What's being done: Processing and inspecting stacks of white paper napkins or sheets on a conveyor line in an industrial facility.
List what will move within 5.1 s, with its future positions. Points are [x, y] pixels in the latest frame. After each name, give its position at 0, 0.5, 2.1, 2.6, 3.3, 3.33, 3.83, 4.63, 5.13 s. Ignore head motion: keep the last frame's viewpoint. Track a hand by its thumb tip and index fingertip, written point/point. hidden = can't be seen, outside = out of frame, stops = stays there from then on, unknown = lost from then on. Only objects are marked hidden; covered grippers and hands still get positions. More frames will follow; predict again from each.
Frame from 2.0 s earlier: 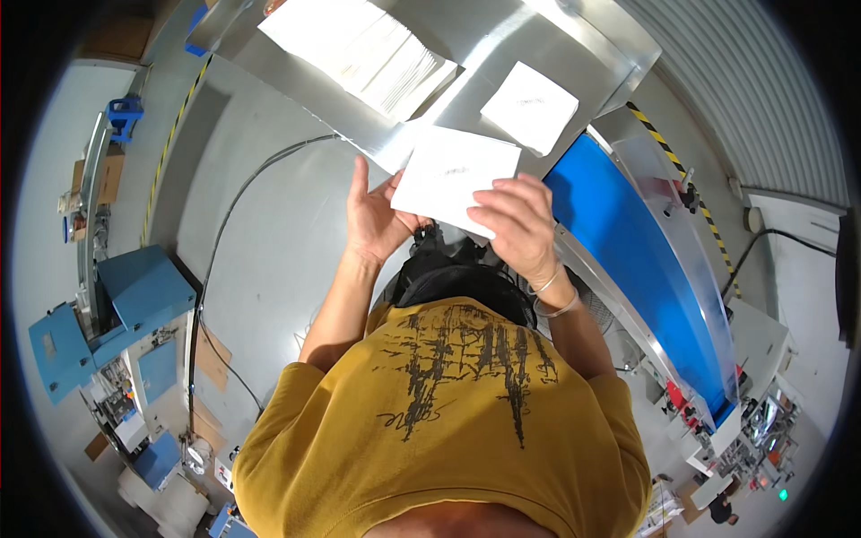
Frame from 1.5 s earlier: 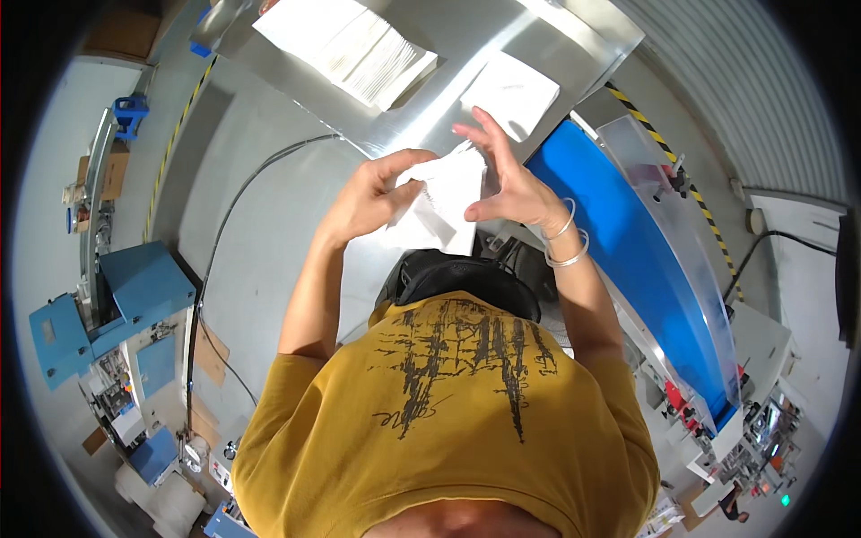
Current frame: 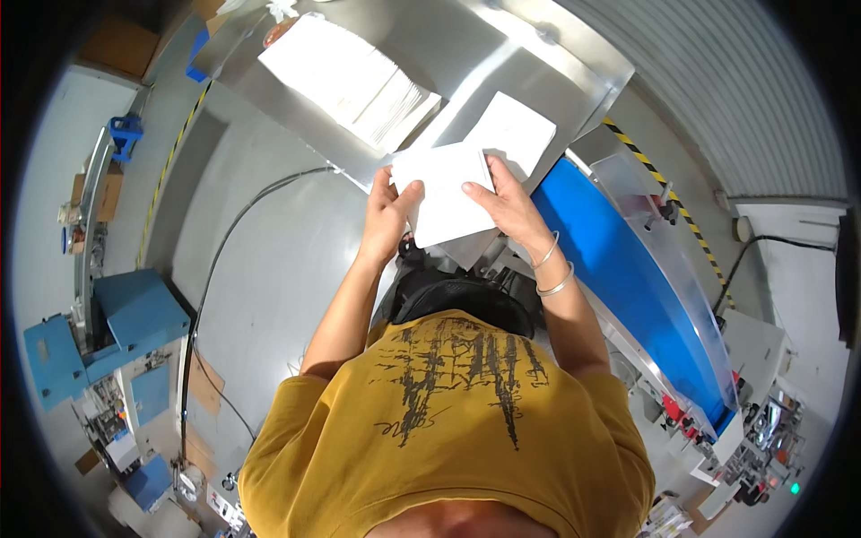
small stack of white napkins: [443, 192] [488, 152] [477, 160] [469, 162] [476, 174] [475, 174] [489, 173] stops
small stack of white napkins: hidden hidden hidden hidden hidden hidden hidden [391, 116] [403, 131]
left hand: [420, 182]/[411, 168] [470, 156]/[460, 150] [462, 154]/[465, 144] [438, 137]/[468, 148] [441, 141]/[453, 153] [449, 150]/[455, 158] [395, 137]/[407, 102] [340, 89]/[348, 76] [332, 86]/[360, 62]
right hand: [465, 182]/[466, 161] [503, 138]/[512, 123] [510, 156]/[504, 162] [513, 143]/[485, 155] [507, 160]/[498, 166] [506, 161]/[499, 168] [446, 131]/[452, 119] [404, 118]/[423, 96] [411, 128]/[432, 116]

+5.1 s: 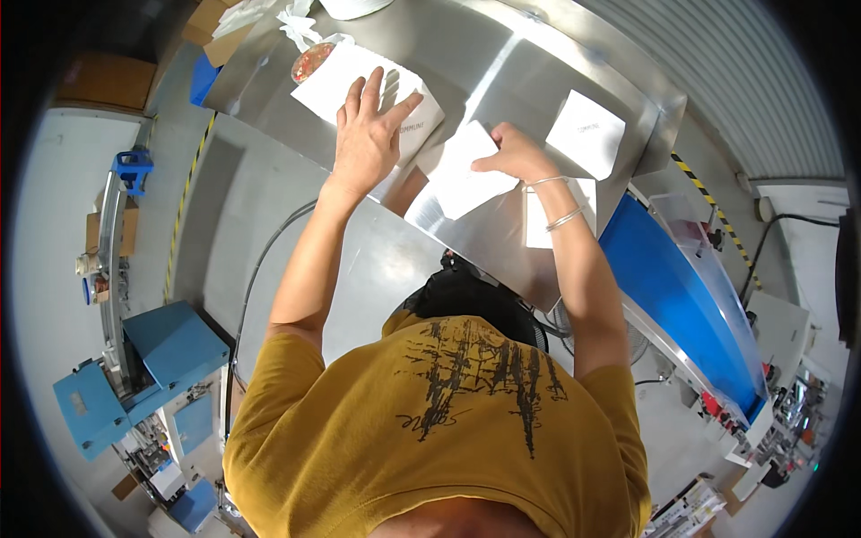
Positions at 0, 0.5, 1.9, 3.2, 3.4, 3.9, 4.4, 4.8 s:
small stack of white napkins: [587, 133] [587, 133] [587, 133] [587, 133] [587, 133] [587, 133] [592, 135] [590, 163]
small stack of white napkins: [470, 169] [483, 157] [516, 127] stops
small stack of white napkins: hidden hidden [416, 66] [643, 254] [630, 249] [663, 259] [747, 318] [747, 318]
left hand: [390, 124]/[420, 97] [388, 129]/[415, 101] [395, 122]/[394, 109] [370, 115]/[379, 98] [366, 112]/[377, 95] [367, 117]/[377, 100] [375, 120]/[382, 104] [378, 118]/[386, 101]
right hand: [474, 163]/[490, 145] [490, 132]/[496, 130] [471, 113]/[473, 105] [562, 208]/[591, 198] [547, 203]/[569, 200] [647, 251]/[673, 251] [604, 123]/[610, 94] [593, 164]/[599, 140]

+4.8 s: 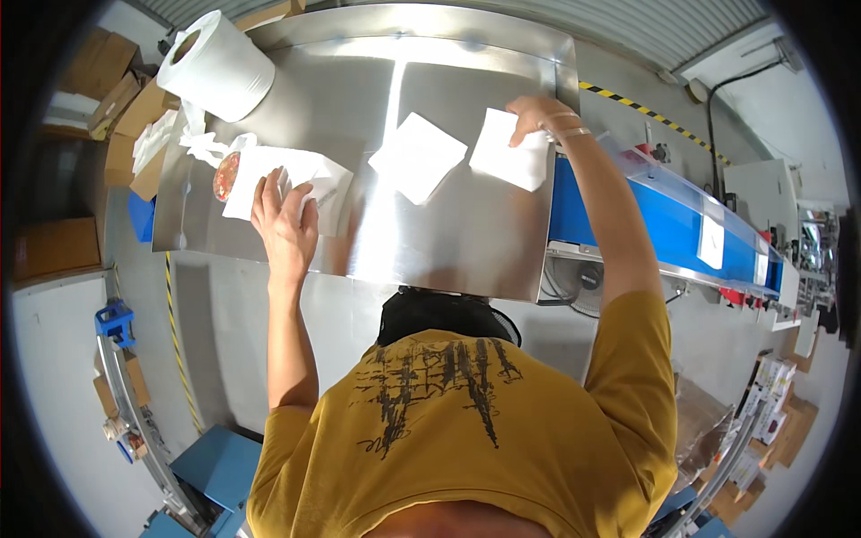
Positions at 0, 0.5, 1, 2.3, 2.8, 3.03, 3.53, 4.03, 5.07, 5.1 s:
small stack of white napkins: [511, 148] [516, 162] stops
small stack of white napkins: [418, 157] [423, 156] [405, 188] [414, 163] stops
small stack of white napkins: hidden hidden hidden hidden [379, 200] [457, 244] [521, 254] [532, 254] [678, 236] [678, 236]
left hand: [306, 205]/[306, 187] [314, 202]/[313, 186] [309, 206]/[311, 191] [315, 216]/[317, 194] [304, 205]/[301, 189] [297, 206]/[294, 188] [289, 203]/[288, 186] stops
right hand: [516, 146]/[512, 120] [432, 149]/[447, 125] [415, 184]/[430, 156] [358, 190]/[345, 156] [396, 172]/[394, 165] [476, 213]/[471, 210] [533, 238]/[528, 234] [542, 233]/[536, 232] [520, 146]/[520, 121] [511, 142]/[511, 116]

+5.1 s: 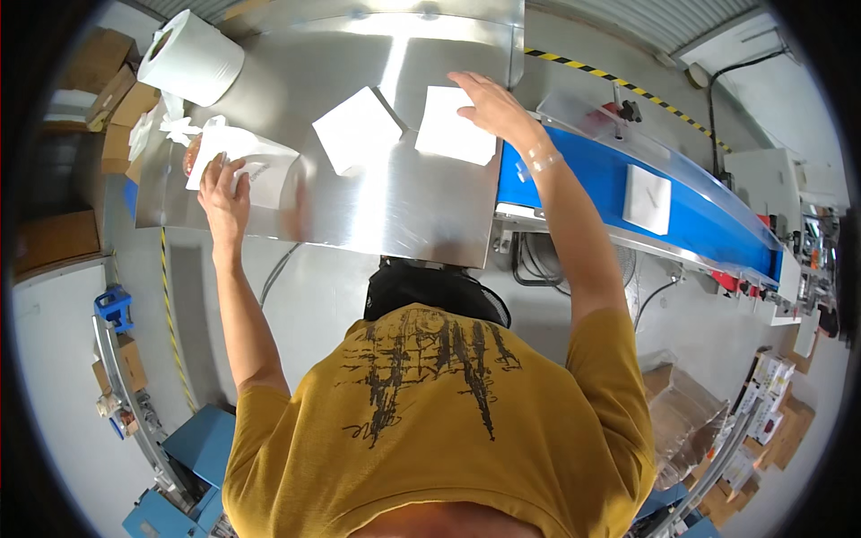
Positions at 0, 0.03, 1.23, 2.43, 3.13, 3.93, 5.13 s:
small stack of white napkins: [456, 125] [459, 126] [644, 187] [644, 187] hidden hidden hidden
small stack of white napkins: [358, 130] [358, 130] [358, 130] [464, 142] [409, 128] stops
long row of white napkins: [242, 160] [242, 160] [242, 160] [242, 160] [242, 160] [309, 189] [303, 180]
round container with red patterned lid: [192, 155] [192, 155] [192, 155] [192, 155] [192, 155] [243, 176] [246, 180]
left hand: [242, 175]/[239, 159] [243, 174]/[240, 158] [245, 180]/[242, 163] [245, 172]/[244, 157] [248, 180]/[228, 153] [269, 187]/[235, 169] [315, 208]/[315, 188]
right hand: [471, 108]/[471, 83] [462, 105]/[463, 79] [496, 118]/[510, 107] [479, 144]/[476, 135] [395, 122]/[407, 82] [358, 196]/[350, 162] [450, 181]/[458, 185]

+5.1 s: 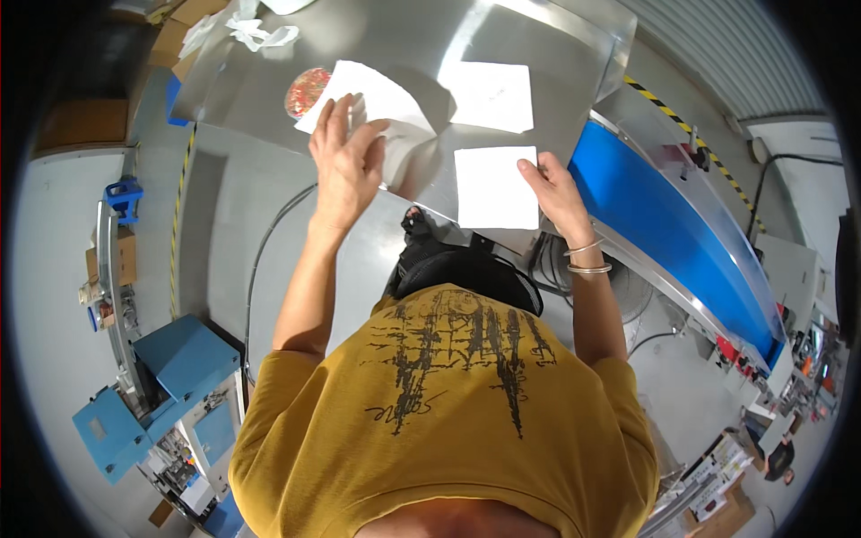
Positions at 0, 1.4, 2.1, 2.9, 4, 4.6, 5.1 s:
small stack of white napkins: [490, 95] [490, 95] [510, 139] [518, 155] [526, 134] stops
small stack of white napkins: [496, 187] [720, 274] [720, 274] hidden hidden hidden hidden
right hand: [519, 162]/[522, 169] [541, 117]/[553, 117] [530, 141]/[534, 121] [547, 145]/[555, 120] [424, 132]/[431, 93] [418, 131]/[414, 98] [408, 148]/[406, 122]

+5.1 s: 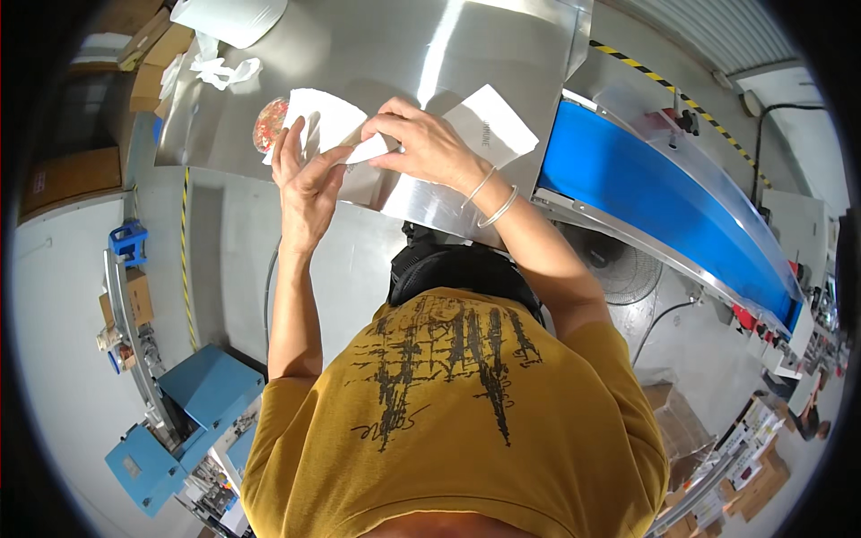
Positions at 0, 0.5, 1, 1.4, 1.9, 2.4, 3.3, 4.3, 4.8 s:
small stack of white napkins: [490, 128] [477, 136] [479, 144] [470, 154] [455, 153] [454, 129] stops
small stack of white napkins: hidden hidden hidden hidden hidden hidden [491, 54] [502, 70] [503, 69]
left hand: [340, 169]/[348, 148] [337, 165]/[337, 140] [338, 162]/[338, 137] [338, 161]/[337, 135] [337, 160]/[335, 136] [344, 166]/[345, 142] [335, 163]/[335, 144] [332, 156]/[332, 138] unknown
right hand: [377, 162]/[370, 137] [482, 102]/[497, 78] [489, 137]/[509, 128] [504, 133]/[503, 113] [513, 154]/[490, 145] [436, 154]/[422, 114] [505, 31]/[508, 42] [519, 56]/[540, 51] [487, 167]/[499, 156]

